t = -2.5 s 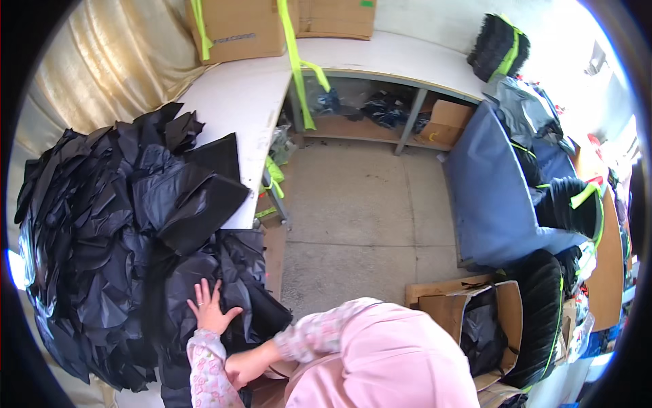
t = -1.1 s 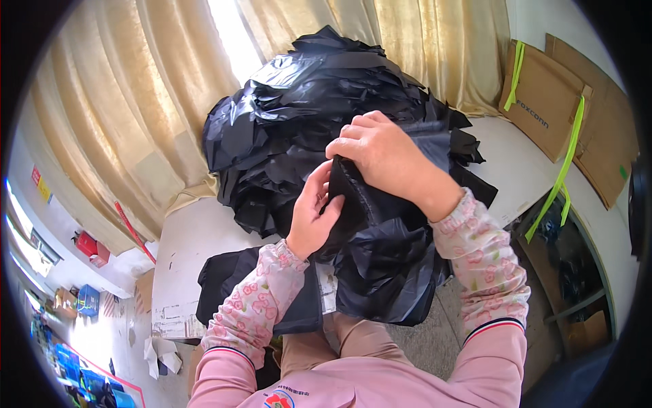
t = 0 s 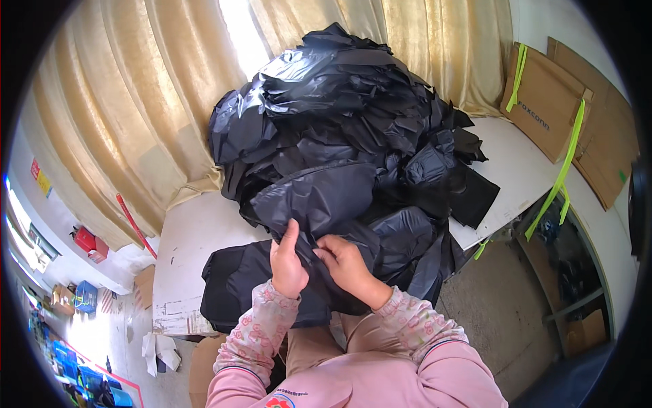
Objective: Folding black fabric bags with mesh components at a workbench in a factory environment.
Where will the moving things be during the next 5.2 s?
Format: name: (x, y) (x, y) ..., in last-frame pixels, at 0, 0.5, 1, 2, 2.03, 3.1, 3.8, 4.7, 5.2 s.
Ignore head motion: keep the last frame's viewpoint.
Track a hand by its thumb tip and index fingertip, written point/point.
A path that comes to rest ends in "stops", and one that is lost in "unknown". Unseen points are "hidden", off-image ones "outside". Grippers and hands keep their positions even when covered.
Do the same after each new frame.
black fabric bag with mesh panels: (318, 219) (363, 287) (316, 274) (288, 274) (286, 267) (279, 271) (256, 282) (226, 276) (226, 276)
black fabric bag with mesh panels: (405, 245) (405, 245) (405, 245) (405, 245) (405, 245) (405, 245) (405, 245) (345, 232) (324, 262)
left hand: (291, 222)/(296, 210) (319, 330)/(343, 304) (301, 257)/(318, 238) (264, 241)/(265, 226) (259, 244)/(259, 229) (225, 275)/(263, 258) (277, 304)/(270, 280) (318, 244)/(300, 214) (275, 217)/(277, 212)
right hand: (318, 253)/(322, 247) (362, 186)/(366, 186) (328, 259)/(325, 231) (338, 228)/(341, 215) (334, 213)/(337, 201) (376, 207)/(378, 201) (300, 285)/(309, 275) (358, 171)/(355, 169) (395, 260)/(384, 213)

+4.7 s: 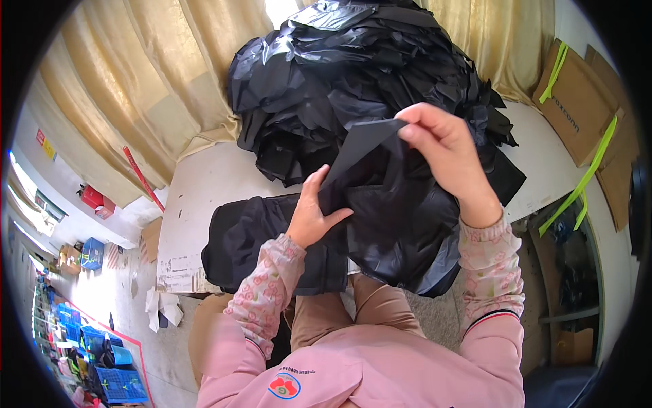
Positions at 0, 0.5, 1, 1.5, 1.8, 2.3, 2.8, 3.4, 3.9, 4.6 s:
black fabric bag with mesh panels: (387, 199) (358, 231) (350, 260) (360, 265) (380, 270) (354, 269) (317, 260) (323, 184) (313, 242) (275, 245)
left hand: (344, 206)/(326, 172) (298, 173)/(302, 167) (348, 231)/(338, 192) (317, 210)/(327, 197) (337, 287)/(369, 272) (339, 224)/(352, 207) (273, 180)/(281, 187) (305, 253)/(332, 237) (255, 243)/(265, 258) (223, 227)/(211, 216)
right hand: (406, 131)/(402, 129) (428, 235)/(422, 181) (358, 219)/(349, 209) (405, 246)/(399, 229) (413, 200)/(403, 185) (363, 224)/(358, 201) (368, 226)/(375, 204) (398, 82)/(387, 87) (384, 183)/(390, 178) (315, 246)/(324, 239)

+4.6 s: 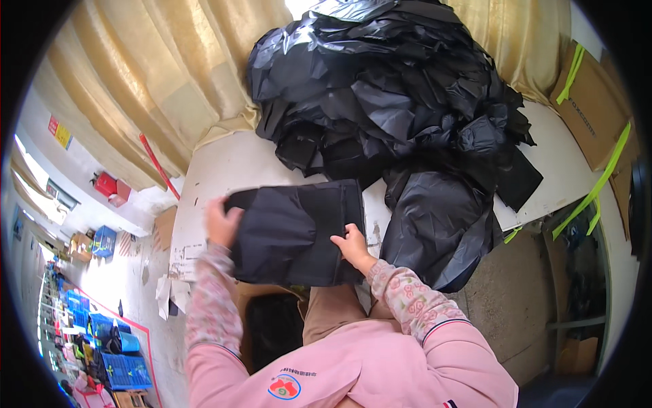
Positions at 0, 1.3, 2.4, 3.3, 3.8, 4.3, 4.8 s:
black fabric bag with mesh panels: (293, 235) (251, 243) stops
black fabric bag with mesh panels: (438, 224) (417, 187) (372, 262) (342, 227) (369, 235) (354, 248) (358, 252)
left hand: (239, 216)/(227, 205) (324, 191)/(342, 190) (366, 245)/(371, 214) (322, 233)/(339, 210) (308, 251)/(324, 245) (297, 200)/(308, 192) (297, 194)/(299, 205)
right hand: (331, 238)/(341, 230) (481, 176)/(480, 174) (396, 222)/(391, 224) (391, 221)/(385, 207) (436, 174)/(444, 153) (399, 220)/(402, 200) (405, 225)/(410, 214)

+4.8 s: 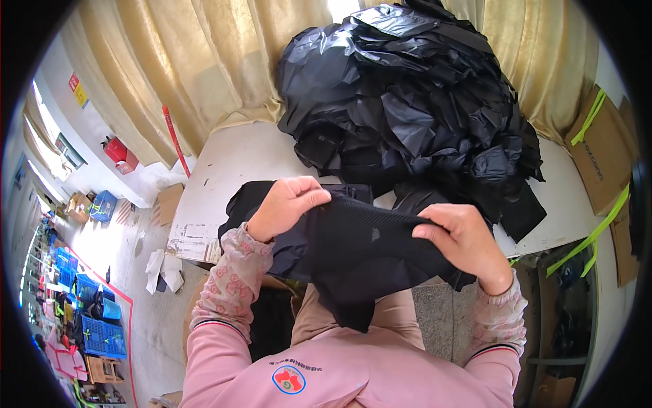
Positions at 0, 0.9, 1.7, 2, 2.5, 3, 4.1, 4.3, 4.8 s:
black fabric bag with mesh panels: (367, 255) (396, 187) (374, 203) (400, 210) (392, 177) (411, 198) (339, 155) (334, 153) (257, 184)
left hand: (321, 190)/(320, 200) (364, 231)/(376, 221) (249, 197)/(256, 194) (325, 139)/(338, 139) (313, 114)/(323, 91) (308, 121)/(308, 120) (243, 112)/(228, 127) (225, 100)/(226, 105) (279, 77)/(279, 78)
right hand: (419, 234)/(425, 225) (470, 124)/(458, 121) (466, 163)/(464, 158) (401, 175)/(399, 159) (465, 188)/(469, 164) (492, 160)/(489, 157) (425, 118)/(426, 86) (422, 130)/(425, 118) (304, 254)/(307, 253)

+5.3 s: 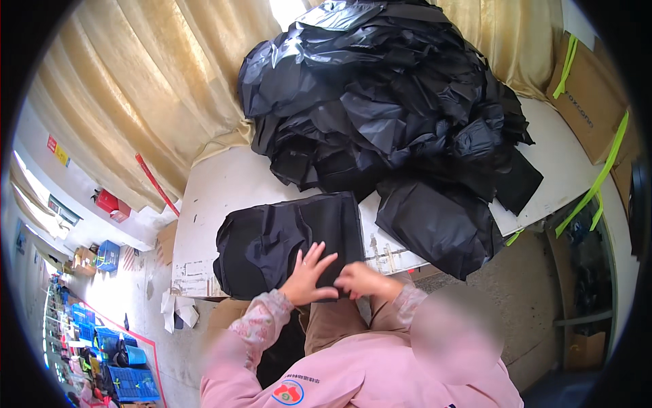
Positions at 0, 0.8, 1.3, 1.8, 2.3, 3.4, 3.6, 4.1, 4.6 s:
black fabric bag with mesh panels: (288, 245) (281, 233) (284, 233) (278, 237) (284, 255) stops
black fabric bag with mesh panels: (436, 226) (436, 226) (436, 226) (436, 226) (436, 226) (435, 194) (421, 211) (431, 240) (388, 214)
left hand: (336, 295)/(334, 255) (331, 300)/(334, 272) (316, 292)/(317, 264) (324, 296)/(327, 269) (327, 301)/(330, 269) (392, 238)/(406, 239) (393, 246)/(397, 237) (370, 221)/(362, 189) (345, 212)/(355, 194)
right hand: (337, 277)/(342, 281) (353, 163)/(352, 170) (336, 206)/(337, 211) (330, 199)/(334, 196) (338, 198)/(340, 193) (468, 132)/(463, 126) (475, 160)/(469, 154) (463, 171)/(453, 153) (379, 262)/(386, 224)

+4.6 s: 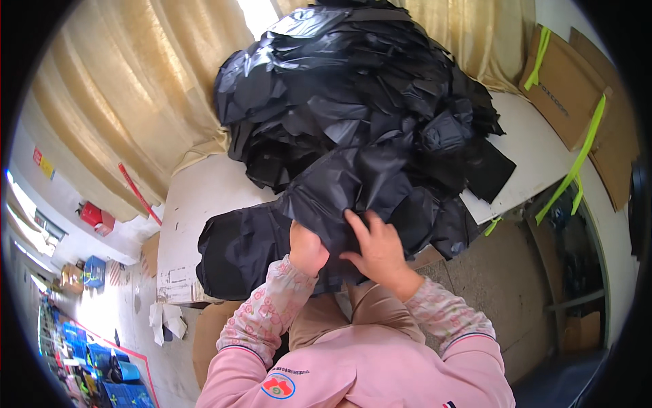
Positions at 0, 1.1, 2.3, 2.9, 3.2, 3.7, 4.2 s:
black fabric bag with mesh panels: (351, 204) (349, 252) (353, 176) (322, 235) (317, 225) (256, 242) (266, 249)
left hand: (314, 206)/(323, 190) (319, 215)/(332, 197) (313, 270)/(337, 259) (298, 268)/(317, 261) (204, 227)/(218, 220) (184, 224)/(176, 218) unknown
right hand: (350, 253)/(353, 215) (360, 239)/(360, 208) (419, 100)/(400, 112) (393, 195)/(396, 191) (418, 184)/(410, 170) (317, 250)/(322, 226) (317, 193)/(321, 200)

